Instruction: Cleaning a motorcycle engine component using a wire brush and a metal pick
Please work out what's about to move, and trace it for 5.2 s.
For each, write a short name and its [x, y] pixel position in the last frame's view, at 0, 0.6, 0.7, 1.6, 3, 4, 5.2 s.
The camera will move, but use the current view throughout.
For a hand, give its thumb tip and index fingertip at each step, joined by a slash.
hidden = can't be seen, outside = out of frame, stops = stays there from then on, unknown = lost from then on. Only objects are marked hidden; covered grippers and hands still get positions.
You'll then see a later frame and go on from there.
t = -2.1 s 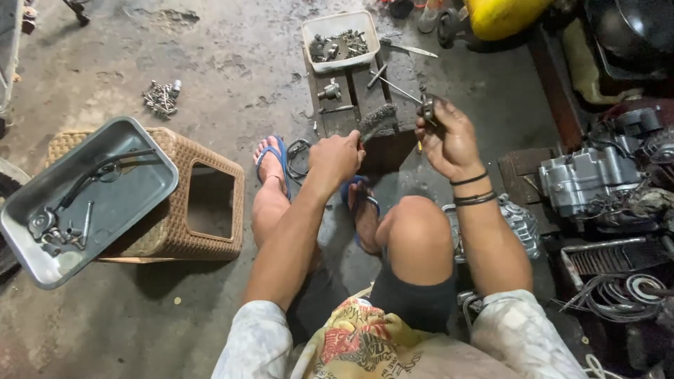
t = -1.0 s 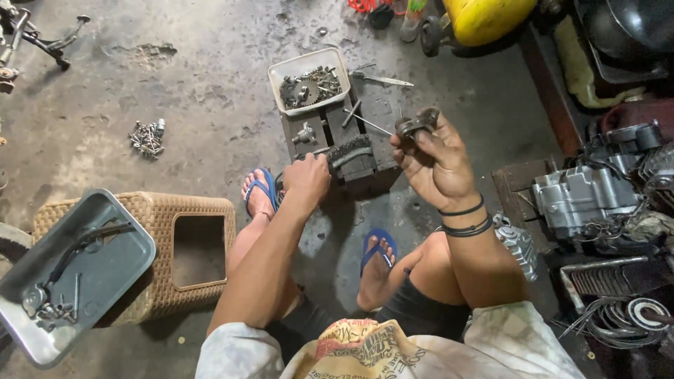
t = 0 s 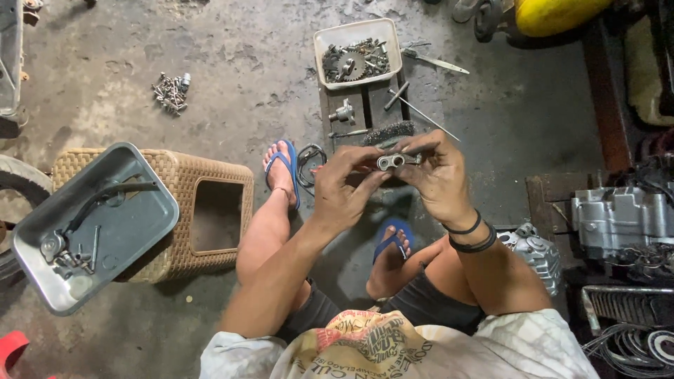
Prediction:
wire brush with red handle: [371, 143] [371, 143] [371, 143] [371, 143] [364, 151] [368, 172] [366, 172]
metal engine rocker arm: [396, 161] [387, 161] [385, 159] [384, 166] [432, 166] [404, 163] [397, 153]
left hand: [386, 172]/[379, 152] [374, 164]/[369, 146] [373, 162]/[369, 145] [373, 164]/[381, 160] [347, 171]/[337, 155] [348, 190]/[343, 187] [346, 189]/[341, 182]
right hand: [397, 166]/[409, 151] [385, 177]/[401, 156] [390, 170]/[404, 159] [392, 168]/[397, 165] [434, 166]/[439, 154] [411, 158]/[415, 152] [392, 152]/[399, 148]

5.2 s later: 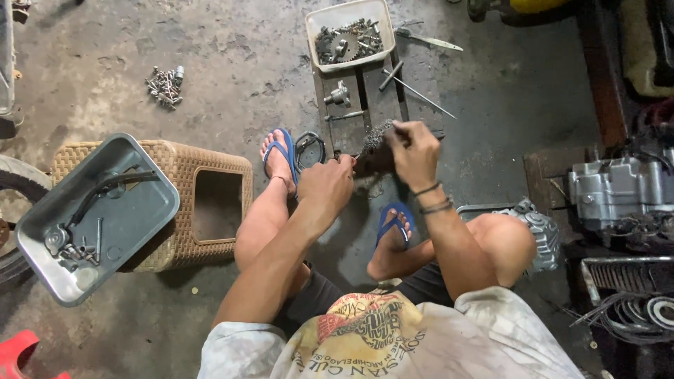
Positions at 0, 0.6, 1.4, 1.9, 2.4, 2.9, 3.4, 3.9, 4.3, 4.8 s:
metal engine rocker arm: [394, 132] [396, 131] [391, 136] [398, 130] [399, 128] [402, 126] [446, 124] [442, 142] [433, 150] [419, 138]
left hand: [344, 170]/[340, 164] [345, 171]/[340, 165] [344, 170]/[339, 167] [343, 171]/[341, 163] [343, 170]/[341, 168] [344, 169]/[342, 165] [354, 166]/[346, 162] [354, 165]/[344, 161] [355, 164]/[345, 161] [350, 154]/[343, 149]
right hand: [389, 131]/[395, 127] [388, 131]/[392, 126] [382, 137]/[384, 128] [392, 132]/[391, 124] [393, 131]/[395, 122] [396, 127]/[399, 120] [456, 115]/[457, 113] [450, 134]/[437, 127] [442, 142]/[434, 126] [428, 137]/[424, 115]

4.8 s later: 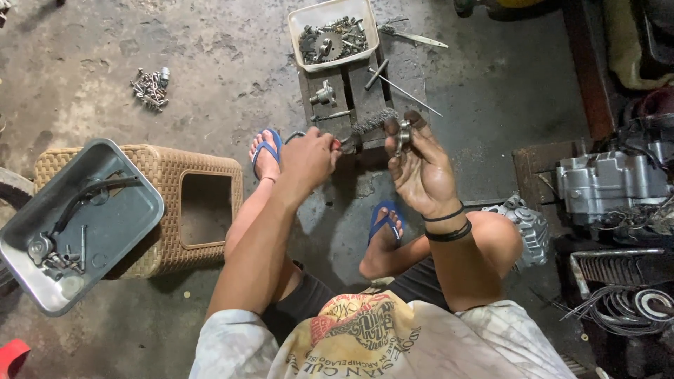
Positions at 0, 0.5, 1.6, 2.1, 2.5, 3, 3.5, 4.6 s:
wire brush with red handle: [351, 138] [342, 133] [329, 129] stops
metal engine rocker arm: [403, 137] [407, 134] [387, 134] [375, 150] [374, 150] [314, 113] [299, 119] [354, 135]
thin metal pick: [331, 116] [331, 116] [331, 116] [331, 116] [331, 116] hidden hidden [388, 133]
left hand: [337, 153]/[330, 149] [325, 146]/[316, 136] [373, 146]/[374, 128] [365, 141]/[370, 125] [367, 141]/[370, 124] [302, 111]/[302, 99] [311, 122]/[292, 91] [362, 143]/[350, 123]
right hand: [412, 136]/[408, 114] [418, 134]/[417, 118] [402, 135]/[402, 125] [389, 149]/[386, 146] [390, 149]/[386, 144] [344, 100]/[340, 91] [342, 121]/[334, 106] [399, 129]/[397, 131]

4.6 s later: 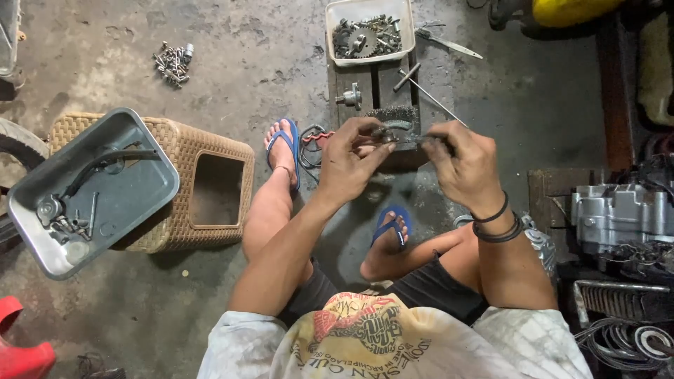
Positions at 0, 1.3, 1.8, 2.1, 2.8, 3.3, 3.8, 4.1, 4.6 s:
metal engine rocker arm: [383, 136] [387, 144] stops
thin metal pick: [419, 139] [417, 151] [421, 140] [427, 145] [418, 154] [418, 157] [414, 156] [421, 139] [424, 139]
left hand: [390, 145]/[381, 123] [391, 150]/[386, 135] [390, 151]/[386, 140] [390, 151]/[386, 140] [392, 151]/[386, 141] stops
right hand: [432, 136]/[429, 138] [421, 142]/[423, 148] [428, 134]/[429, 138] [426, 138]/[428, 143] [421, 146]/[424, 148] [416, 152]/[418, 156] [413, 154]/[417, 156] [430, 134]/[431, 136] [431, 138]/[434, 138]

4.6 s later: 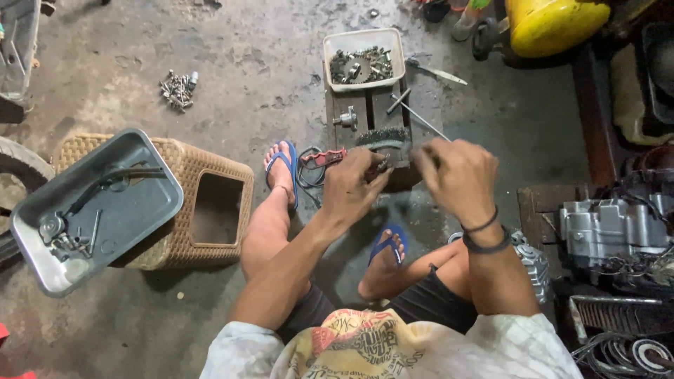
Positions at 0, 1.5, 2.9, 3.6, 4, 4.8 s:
thin metal pick: [415, 155] [402, 165] [422, 161] [423, 149] [422, 160] [411, 158]
left hand: [386, 169]/[380, 162] [382, 169]/[376, 160] [384, 168]/[381, 154] [392, 176]/[387, 160] [381, 167]/[390, 141] [391, 176]/[385, 144]
right hand: [421, 154]/[424, 154] [402, 163]/[406, 163] [426, 151]/[427, 159] [427, 145]/[430, 146] [432, 153]/[429, 160] [416, 155]/[414, 158]

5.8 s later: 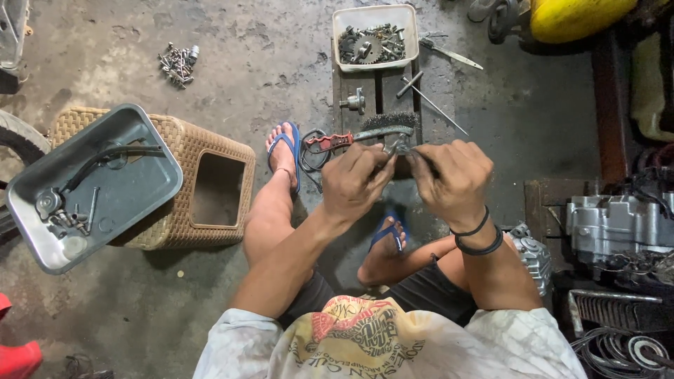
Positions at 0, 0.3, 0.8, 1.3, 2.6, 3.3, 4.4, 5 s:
metal engine rocker arm: [390, 152] [388, 151] [387, 149] [387, 144] [383, 149] [389, 144] [377, 142] [380, 138]
thin metal pick: [411, 152] [405, 154] [412, 159] [413, 145] [415, 148] [421, 143] [407, 139] [405, 137]
left hand: [396, 157]/[388, 161] [394, 155]/[385, 162] [392, 155]/[383, 162] [390, 152]/[381, 159] [388, 151]/[380, 157] [393, 151]/[384, 157] [379, 145]/[373, 152] [381, 144]/[375, 150]

